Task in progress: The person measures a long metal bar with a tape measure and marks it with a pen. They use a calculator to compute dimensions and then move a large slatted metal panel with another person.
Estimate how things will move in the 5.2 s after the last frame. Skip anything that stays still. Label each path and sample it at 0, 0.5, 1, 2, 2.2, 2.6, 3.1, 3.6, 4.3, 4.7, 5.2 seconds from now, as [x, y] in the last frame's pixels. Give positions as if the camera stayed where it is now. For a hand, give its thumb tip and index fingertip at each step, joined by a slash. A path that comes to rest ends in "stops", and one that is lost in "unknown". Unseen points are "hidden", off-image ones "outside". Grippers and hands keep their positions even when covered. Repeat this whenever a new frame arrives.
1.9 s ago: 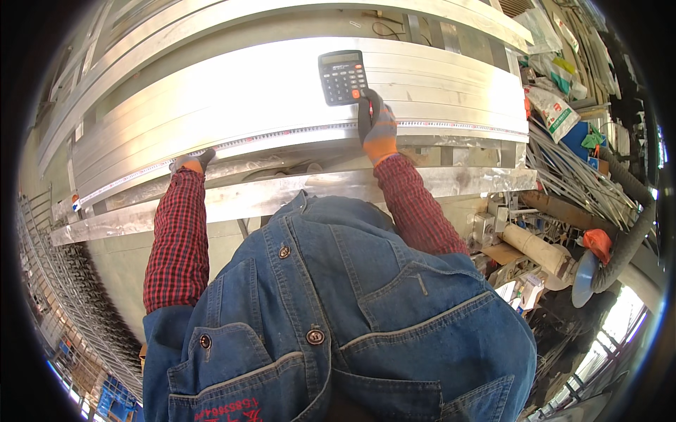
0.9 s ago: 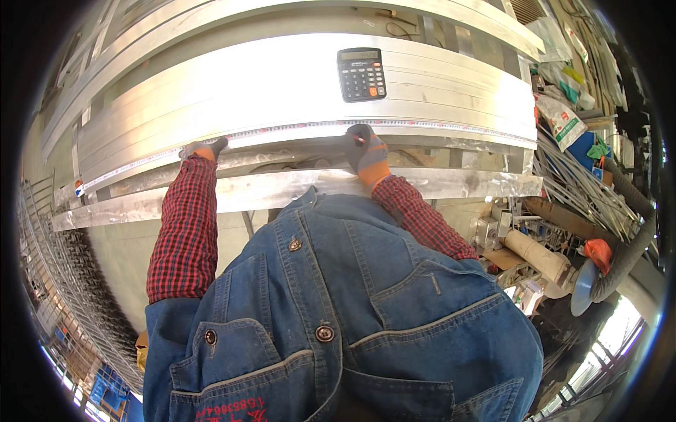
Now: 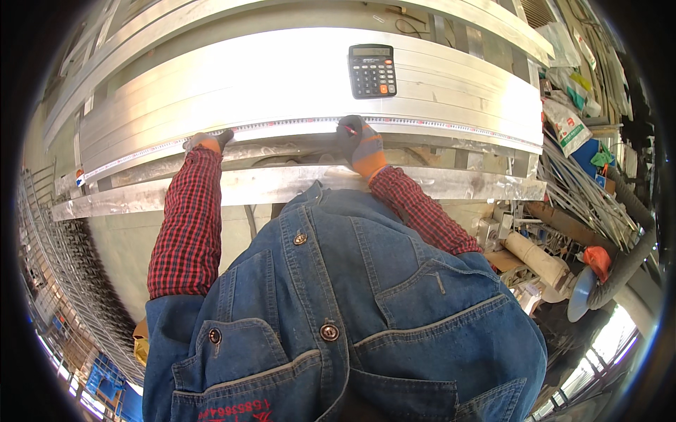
red marking pen: [351, 131] [349, 131] [349, 131] [349, 131] [349, 131] [349, 130] [349, 131] [350, 131] hidden hidden [398, 77]

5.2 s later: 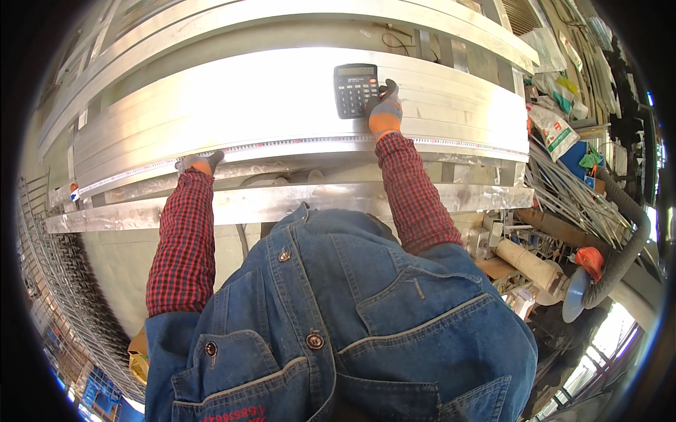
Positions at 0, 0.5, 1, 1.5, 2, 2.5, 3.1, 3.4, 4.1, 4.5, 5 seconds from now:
black desktop calculator: [356, 91] [356, 91] [325, 89] [275, 86] [262, 90] stops
red marking pen: [383, 94] [388, 97] [357, 93] [307, 89] [319, 100] [327, 155] [325, 159] [309, 164] [319, 153] [323, 151] [315, 149]
left hand: [222, 153]/[192, 159] [223, 156]/[192, 159] [223, 155]/[190, 161] [226, 155]/[194, 161] [210, 174]/[191, 161] [187, 159]/[159, 157] [194, 157]/[168, 158] stops
right hand: [373, 98]/[386, 82] [385, 98]/[388, 84] [353, 96]/[354, 81] [308, 91]/[310, 76] [313, 101]/[323, 85] [318, 153]/[319, 152] [316, 158]/[321, 153] [299, 164]/[304, 158] [310, 149]/[312, 146] [317, 145]/[319, 142] [305, 146]/[308, 143]

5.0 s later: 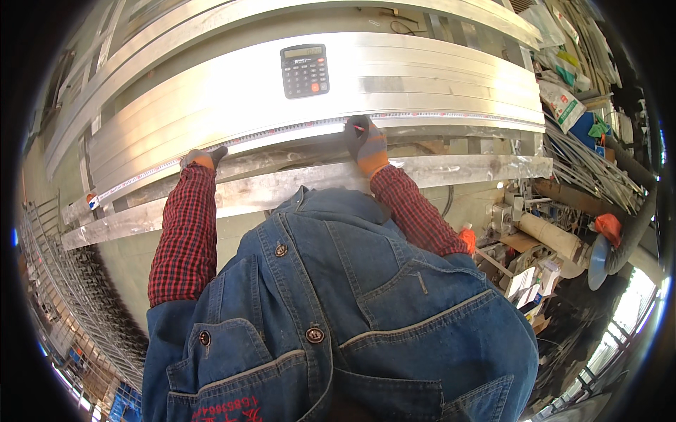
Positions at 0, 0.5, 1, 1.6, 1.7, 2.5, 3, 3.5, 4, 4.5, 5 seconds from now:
red marking pen: [358, 128] [356, 130] [357, 129] [357, 129] [357, 129] [337, 127] [349, 90] [348, 112] [349, 144] stops
right hand: [349, 126]/[351, 123] [347, 129]/[348, 125] [348, 127]/[349, 125] [348, 125]/[349, 123] [349, 127]/[350, 126] [334, 142]/[326, 135] [338, 109]/[338, 91] [340, 116]/[339, 102] [337, 144]/[338, 135] [336, 137]/[339, 132] [337, 137]/[342, 130]

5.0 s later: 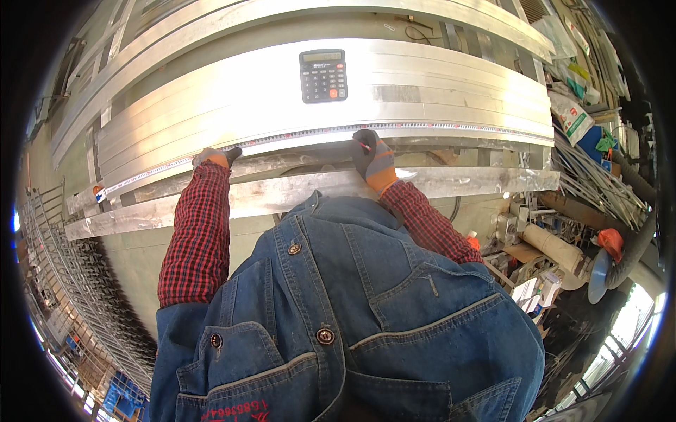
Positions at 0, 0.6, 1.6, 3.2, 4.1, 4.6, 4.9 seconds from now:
red marking pen: [364, 147] [355, 153] [346, 142] stops
right hand: [352, 144]/[357, 137] [343, 149]/[346, 142] [335, 142]/[337, 134] stops

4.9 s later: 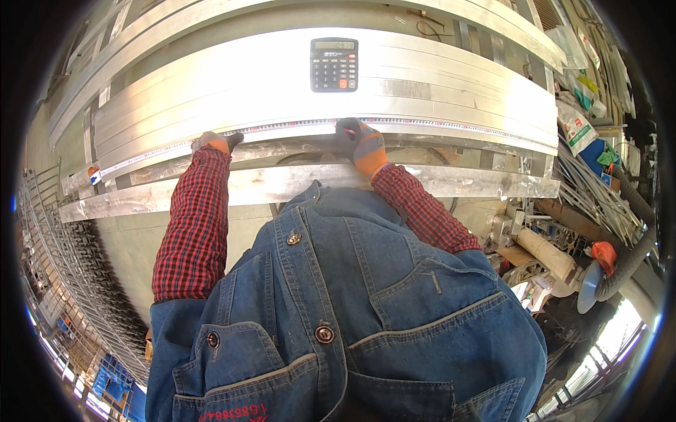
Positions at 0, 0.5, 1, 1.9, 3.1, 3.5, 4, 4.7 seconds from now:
red marking pen: [349, 132] [349, 130] [364, 124] [358, 146] [337, 143] [335, 138] [326, 132] [323, 131]
left hand: [242, 137]/[212, 139] [241, 137]/[215, 141] [239, 139]/[217, 139] [224, 145]/[203, 145] [196, 140]/[175, 142] [198, 136]/[185, 128] [198, 140]/[179, 141] [198, 141]/[180, 145]
right hand: [340, 132]/[340, 125] [339, 131]/[341, 126] [350, 123]/[350, 112] [345, 140]/[344, 134] [327, 140]/[332, 137] [325, 137]/[330, 131] [317, 128]/[320, 124] [314, 130]/[316, 125]

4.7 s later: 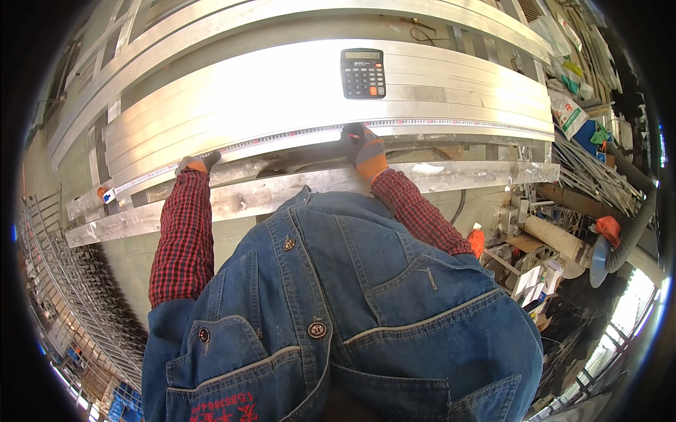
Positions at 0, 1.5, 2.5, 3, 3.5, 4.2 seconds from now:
red marking pen: [354, 136] [374, 127] [350, 146] [343, 149] [333, 144] [332, 142]
right hand: [345, 136]/[346, 131] [364, 123]/[363, 114] [339, 144]/[337, 136] [332, 147]/[334, 139] [326, 145]/[327, 136] [318, 140]/[322, 134]

